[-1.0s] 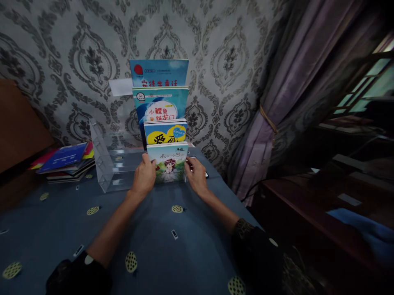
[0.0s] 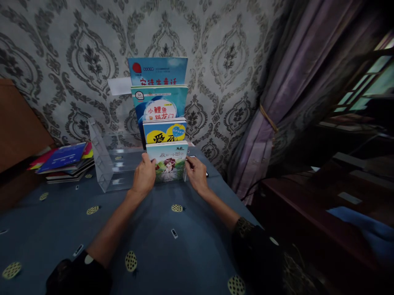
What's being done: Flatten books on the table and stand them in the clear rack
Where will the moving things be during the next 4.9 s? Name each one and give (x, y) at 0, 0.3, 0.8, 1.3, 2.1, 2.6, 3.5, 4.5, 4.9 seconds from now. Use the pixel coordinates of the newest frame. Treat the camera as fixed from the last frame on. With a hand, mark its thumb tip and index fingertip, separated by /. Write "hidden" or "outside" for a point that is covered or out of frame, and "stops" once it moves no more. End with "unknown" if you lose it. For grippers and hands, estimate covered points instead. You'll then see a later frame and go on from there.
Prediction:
thin blue booklet: (63, 157) (63, 157) (63, 157) (63, 157) (63, 157) (63, 157) (64, 156) (89, 223) (96, 234)
left hand: (153, 161)/(150, 160) (153, 161)/(150, 160) (153, 161)/(149, 159) (154, 163)/(149, 160) (155, 164)/(149, 157) (138, 173)/(135, 162) (64, 168)/(72, 158) (102, 236)/(101, 228) (82, 214)/(75, 213)
right hand: (186, 162)/(179, 158) (186, 161)/(180, 158) (186, 161)/(180, 159) (187, 164)/(182, 160) (185, 177)/(185, 167) (173, 194)/(170, 190) (170, 196)/(167, 197) (170, 197)/(166, 198) (170, 198)/(166, 199)

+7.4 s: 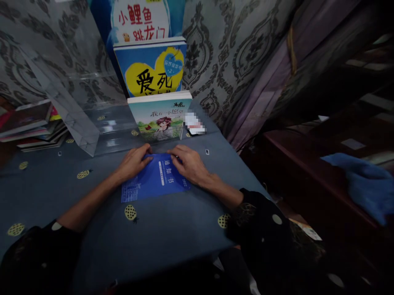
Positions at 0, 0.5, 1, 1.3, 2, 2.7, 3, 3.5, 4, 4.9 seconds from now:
left hand: (151, 157)/(152, 155) (154, 167)/(160, 160) (138, 172)/(141, 163) (139, 171)/(141, 163) (149, 173)/(153, 162) (183, 197)/(194, 186) (182, 202)/(194, 188) (144, 182)/(149, 160) (124, 208)/(131, 181) (173, 233)/(184, 200)
right hand: (172, 156)/(165, 154) (163, 167)/(157, 161) (153, 176)/(147, 165) (152, 179)/(149, 162) (178, 157)/(171, 146) (178, 157)/(170, 148) (177, 162)/(170, 150) (176, 168)/(169, 152) stops

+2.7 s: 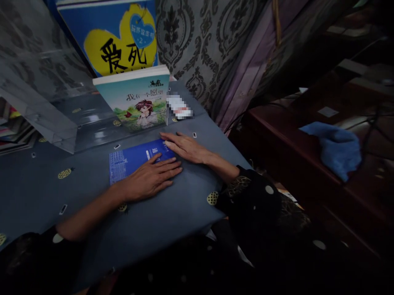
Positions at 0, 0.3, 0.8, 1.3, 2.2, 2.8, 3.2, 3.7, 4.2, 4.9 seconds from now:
thin blue booklet: (142, 162) (142, 164) (145, 165) (144, 165) (144, 167) (147, 168) (146, 172) (159, 145) (156, 167) (151, 170)
left hand: (172, 182)/(183, 171) (172, 187)/(183, 173) (132, 174)/(135, 150) (114, 202)/(117, 174) (165, 217)/(174, 185) (147, 160)/(138, 143) (144, 162)/(137, 153) (122, 163)/(136, 163) (163, 187)/(160, 172) (136, 170)/(135, 157)
right hand: (164, 144)/(156, 135) (164, 149)/(156, 138) (164, 155)/(155, 139) (163, 155)/(155, 141) (163, 156)/(155, 142) (163, 156)/(155, 142) (164, 155)/(156, 140) (187, 121)/(176, 115) (160, 157)/(153, 156) (160, 162)/(153, 149)

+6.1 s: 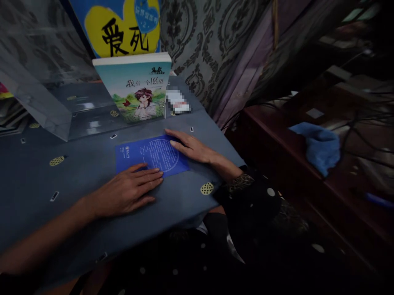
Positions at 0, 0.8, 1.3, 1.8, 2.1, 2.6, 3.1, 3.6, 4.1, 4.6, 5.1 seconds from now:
thin blue booklet: (151, 159) (152, 157) (153, 162) (156, 206) (153, 212) (154, 164) (133, 83) (136, 82) (138, 87) (141, 93) (142, 96)
left hand: (155, 199)/(168, 181) (181, 157)/(178, 140) (155, 169)/(148, 143) (154, 231)/(160, 189) (151, 233)/(164, 213) (129, 170)/(134, 178) (98, 74)/(100, 74) (103, 80)/(105, 81) (108, 90)/(114, 84) (112, 95)/(111, 94) (112, 96)/(111, 96)
right hand: (169, 143)/(162, 130) (179, 127)/(169, 121) (165, 156)/(161, 141) (183, 239)/(170, 194) (192, 238)/(175, 226) (171, 176)/(164, 179) (157, 70)/(153, 77) (160, 71)/(157, 81) (162, 83)/(161, 87) (166, 92)/(166, 86) (162, 107)/(159, 84)

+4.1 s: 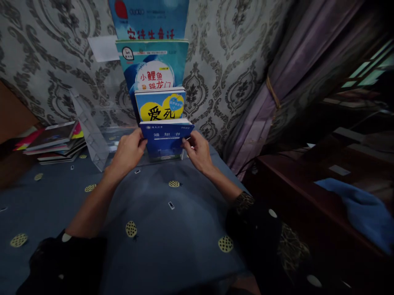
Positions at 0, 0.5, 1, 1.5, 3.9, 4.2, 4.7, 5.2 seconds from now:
left hand: (145, 141)/(149, 137) (146, 143)/(145, 142) (146, 144)/(144, 143) (146, 144)/(144, 142) (70, 152)/(66, 153) (76, 142)/(59, 134) (68, 140)/(65, 140) (63, 151)/(61, 147)
right hand: (183, 139)/(182, 141) (185, 144)/(185, 139) (181, 153)/(180, 137) (181, 154)/(181, 135) (183, 178)/(180, 169) (181, 179)/(177, 173) (180, 180)/(174, 175) (179, 181)/(173, 178)

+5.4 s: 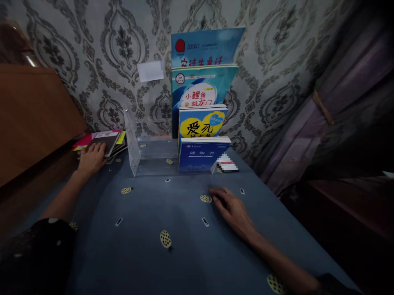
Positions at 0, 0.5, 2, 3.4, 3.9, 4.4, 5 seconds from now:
dark brown book with blue picture: (100, 145) (100, 151) (107, 207) (201, 226) stops
left hand: (106, 157)/(106, 146) (101, 162)/(105, 150) (114, 184)/(115, 177) (180, 193)/(182, 179) (167, 196)/(177, 192) (173, 194)/(181, 192) (191, 191)/(203, 190)

